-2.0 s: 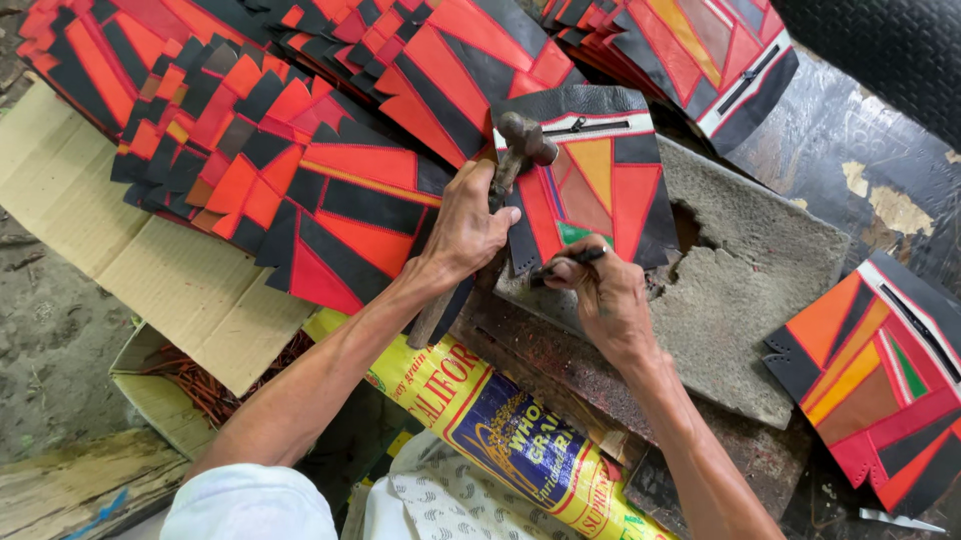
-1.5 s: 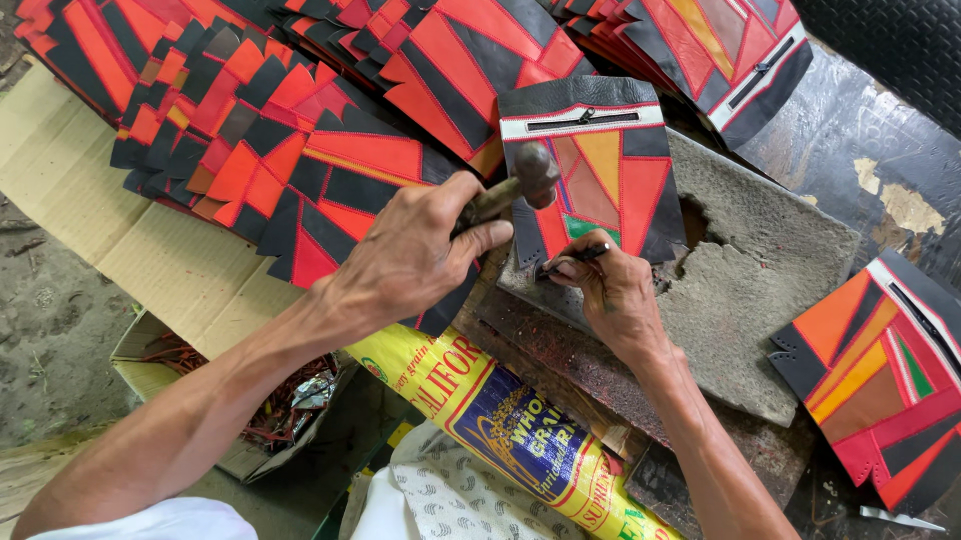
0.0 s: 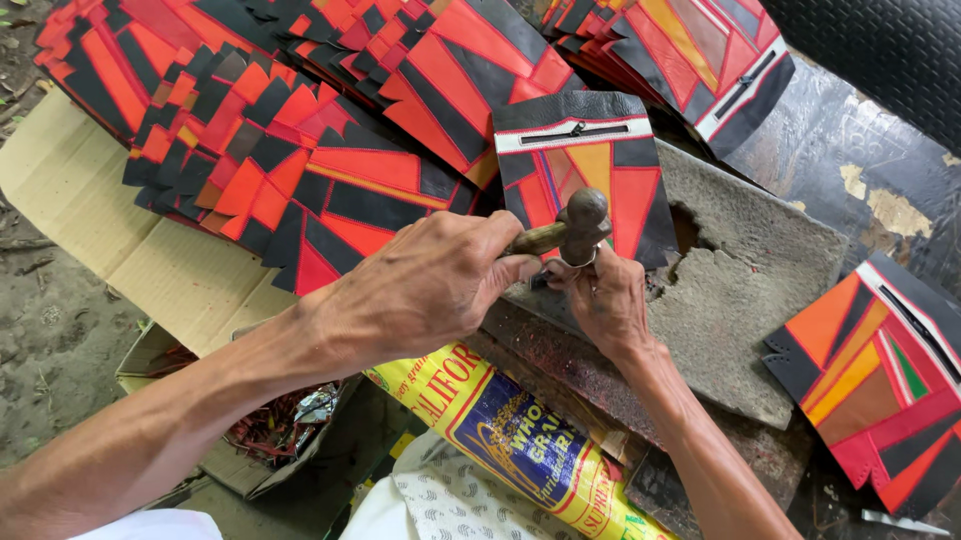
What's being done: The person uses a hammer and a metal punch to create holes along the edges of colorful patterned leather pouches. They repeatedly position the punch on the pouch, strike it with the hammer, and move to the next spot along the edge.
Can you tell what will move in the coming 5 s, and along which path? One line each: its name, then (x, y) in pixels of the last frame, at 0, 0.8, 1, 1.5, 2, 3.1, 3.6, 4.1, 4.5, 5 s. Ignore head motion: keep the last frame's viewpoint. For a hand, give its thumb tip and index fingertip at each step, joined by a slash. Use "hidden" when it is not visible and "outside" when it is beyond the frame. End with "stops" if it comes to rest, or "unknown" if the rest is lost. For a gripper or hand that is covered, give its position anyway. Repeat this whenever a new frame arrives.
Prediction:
ball-peen hammer: (538, 239) (607, 189) (544, 244) (528, 237) (550, 232) (522, 230) (556, 218) (493, 217) (509, 164) (522, 96)
metal hole punch: (559, 270) (564, 265) (566, 264) (570, 261) (564, 258) (574, 254) (563, 256) (581, 244) (558, 345) (661, 301)
zippered leather pouch with green patch and yellow triangle: (583, 177) (583, 177) (583, 177) (583, 177) (583, 177) (583, 177) (583, 177) (583, 177) (597, 200) (549, 182)
left hand: (531, 269)/(493, 264) (587, 231)/(575, 209) (541, 269)/(508, 255) (526, 265)/(488, 256) (546, 260)/(510, 250) (515, 258)/(483, 249) (552, 252)/(527, 234) (498, 247)/(479, 230) (528, 208)/(504, 176) (502, 128)/(507, 91)
right hand: (565, 257)/(566, 253) (560, 269)/(554, 263) (559, 267)/(552, 250) (566, 253)/(564, 245) (568, 258)/(561, 246) (564, 253)/(573, 253) (550, 255)/(554, 251) (576, 235)/(572, 250) (561, 334)/(543, 334) (658, 297)/(648, 294)

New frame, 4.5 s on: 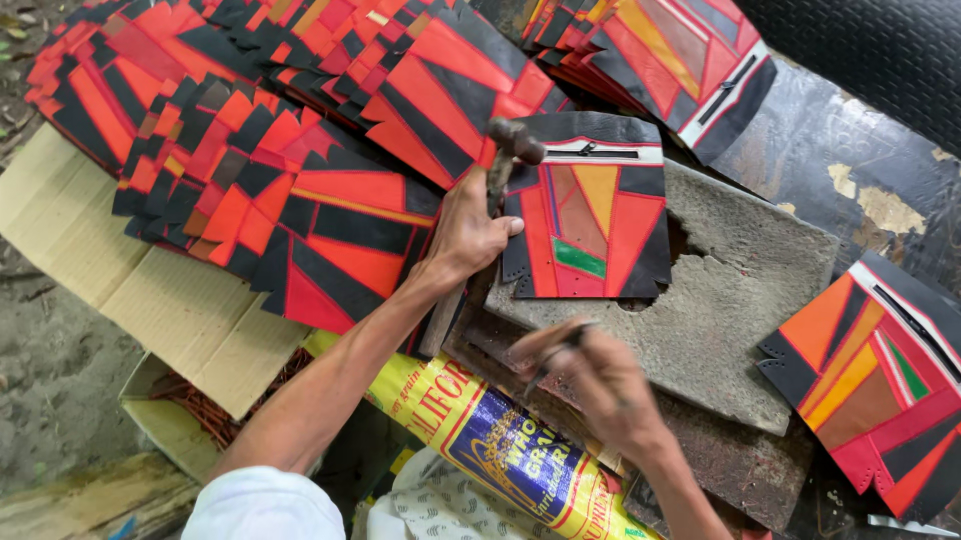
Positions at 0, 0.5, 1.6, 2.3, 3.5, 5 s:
ball-peen hammer: (499, 177) (506, 110) (479, 192) (551, 195) (562, 190) (532, 238)
metal hole punch: (553, 357) (655, 308) (561, 274) (551, 274) (560, 270) (545, 276)
zippered leather pouch with green patch and yellow triangle: (586, 210) (535, 195) (595, 225) stops
left hand: (519, 220)/(494, 189) (488, 143)/(492, 106) (482, 216)/(447, 218) (537, 260)/(523, 222) (542, 254)/(530, 223) (528, 267)/(495, 255)
right hand: (555, 346)/(537, 347) (652, 304)/(642, 301) (552, 272)/(555, 273) (541, 281)/(535, 261) (542, 274)/(545, 265) (547, 272)/(547, 259)

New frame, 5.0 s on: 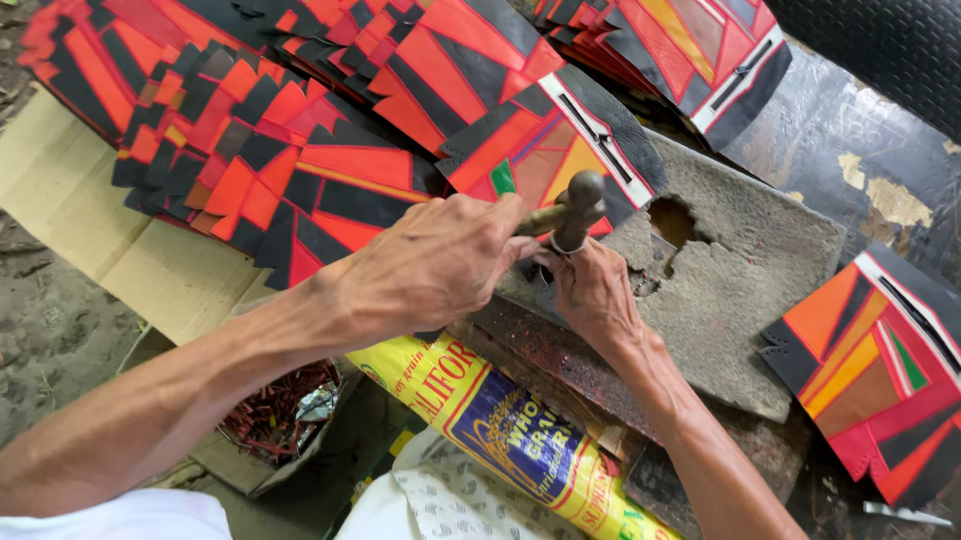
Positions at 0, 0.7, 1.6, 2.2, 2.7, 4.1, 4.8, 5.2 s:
ball-peen hammer: (541, 220) (525, 220) (468, 204) (499, 160) (473, 191) (516, 233) (533, 232) (519, 230)
metal hole punch: (550, 261) (568, 251) (590, 248) (563, 256) (564, 258) (565, 253) (548, 264) (564, 254)
zippered leather pouch with green patch and yellow triangle: (548, 162) (548, 162) (557, 170) (586, 179) stops
left hand: (536, 249)/(503, 237) (521, 248)/(480, 240) (498, 232)/(464, 220) (514, 192)/(487, 175) (487, 222)/(449, 218) (510, 262)/(473, 254) (526, 258)/(495, 242) (513, 258)/(473, 249)
right hand: (551, 257)/(552, 244) (561, 238)/(560, 234) (593, 234)/(587, 247) (560, 255)/(558, 254) (559, 257)/(556, 259) (559, 244)/(552, 232) (550, 258)/(550, 241) (562, 244)/(556, 230)

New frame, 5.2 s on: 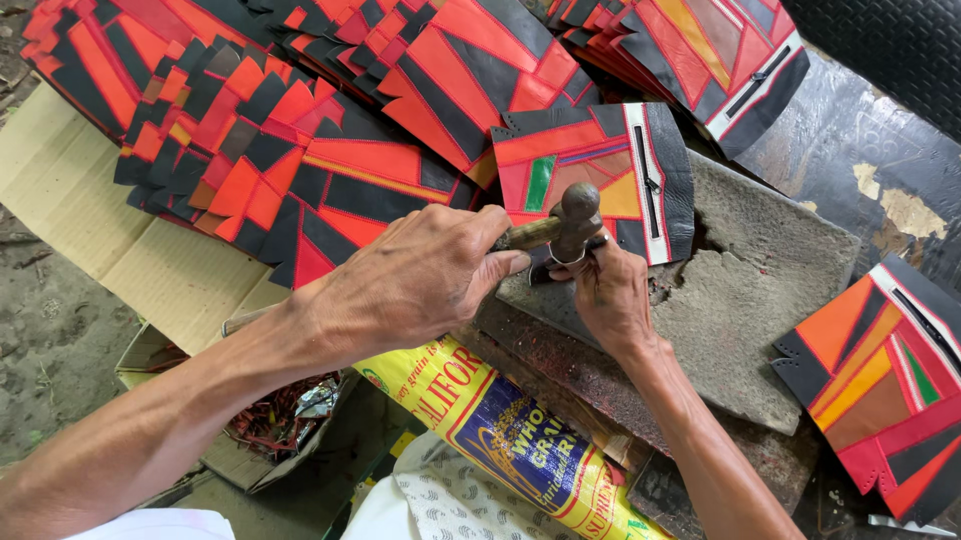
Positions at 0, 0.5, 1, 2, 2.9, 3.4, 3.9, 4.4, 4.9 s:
ball-peen hammer: (529, 235) (602, 175) (525, 232) (468, 201) (482, 252) (465, 234) (493, 250) (502, 276) (451, 212)
metal hole punch: (571, 258) (572, 255) (574, 252) (573, 256) (840, 360) (941, 482) (776, 348) (716, 125) (759, 231)
zippered leather pouch with green patch and yellow triangle: (595, 177) (595, 177) (595, 177) (595, 177) (751, 264) (830, 382) (908, 395) stops
zippered leather pouch with long yellow stripe: (713, 54) (713, 54) (713, 54) (713, 54) (713, 54) (713, 54) (713, 54) (707, 35) (667, 114)
left hand: (522, 264)/(480, 254) (600, 235)/(577, 203) (519, 261)/(476, 252) (475, 230)/(448, 233) (510, 284)/(507, 261) (484, 261)/(485, 245) (511, 283)/(512, 274) (522, 304)/(522, 291) (475, 220)/(465, 220)
right hand: (568, 248)/(563, 233) (558, 256)/(563, 255) (573, 245)/(565, 234) (592, 229)/(575, 247) (789, 334)/(826, 337) (897, 442)/(938, 462) (749, 347)/(777, 333) (681, 162)/(710, 120) (746, 201)/(743, 183)

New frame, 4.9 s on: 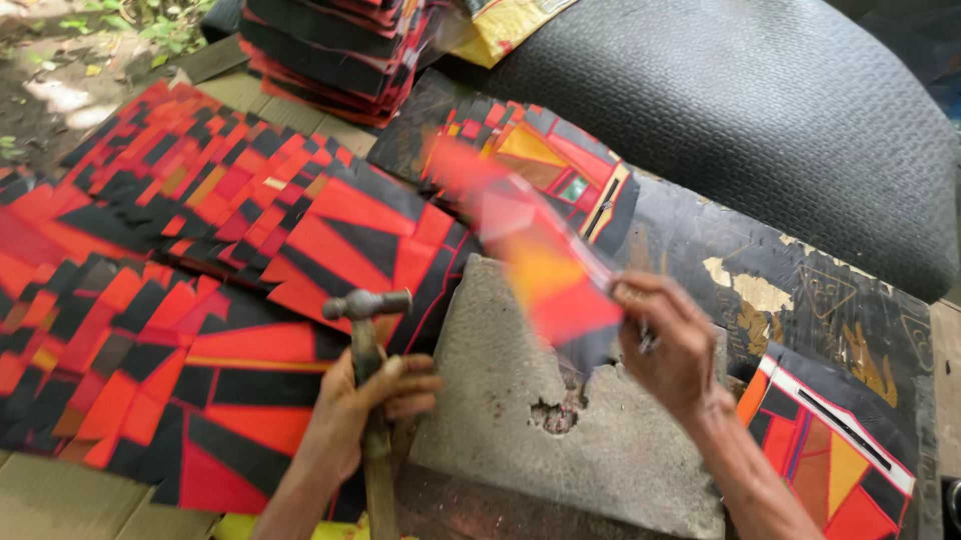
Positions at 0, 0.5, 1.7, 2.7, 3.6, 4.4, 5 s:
ball-peen hammer: (366, 360) (397, 325) (388, 296) (419, 410) (430, 399) stops
metal hole punch: (646, 333) (596, 337) (511, 382) (487, 396) (500, 385) stops
zippered leather pouch with long yellow stripe: (533, 258) (493, 399) (481, 310) (455, 321) stops
left hand: (392, 365)/(382, 364) (435, 355)/(415, 326) (420, 314)/(393, 293) (437, 445)/(413, 416) (423, 436)/(384, 425) stops
right hand: (628, 307)/(619, 295) (612, 328)/(601, 320) (498, 389)/(501, 389) (482, 402)/(475, 395) (490, 384)/(485, 373) (497, 379)/(495, 373) (490, 380)/(484, 362)

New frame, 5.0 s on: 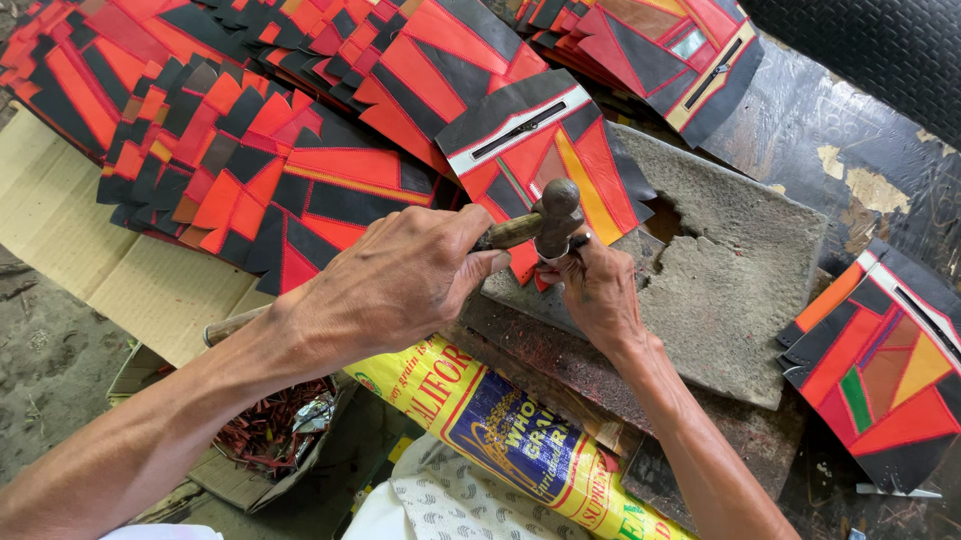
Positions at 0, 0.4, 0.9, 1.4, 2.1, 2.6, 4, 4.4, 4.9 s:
ball-peen hammer: (514, 231) (525, 230) (530, 236) (518, 231) (550, 234) (482, 178) (528, 214) (515, 242) (506, 233)
metal hole punch: (568, 249) (560, 262) (565, 254) (571, 247) (569, 250) (568, 252) (542, 255) (538, 262) (555, 250)
zippered leather pouch with long yellow stripe: (544, 162) (544, 162) (544, 162) (544, 162) (544, 162) (561, 175) (557, 163) stops
left hand: (496, 264)/(462, 251) (519, 260)/(487, 242) (511, 261)/(486, 248) (502, 261)/(464, 252) (548, 245)/(535, 219) (512, 217)/(480, 190) (527, 257)/(510, 229) (510, 269)/(471, 260) (500, 264)/(456, 258)
right hand: (555, 247)/(552, 230) (556, 250)/(548, 246) (553, 255)/(544, 236) (561, 246)/(552, 237) (558, 253)/(551, 246) (564, 243)/(561, 248) (530, 260)/(525, 256) (545, 257)/(538, 243) (555, 249)/(543, 244)

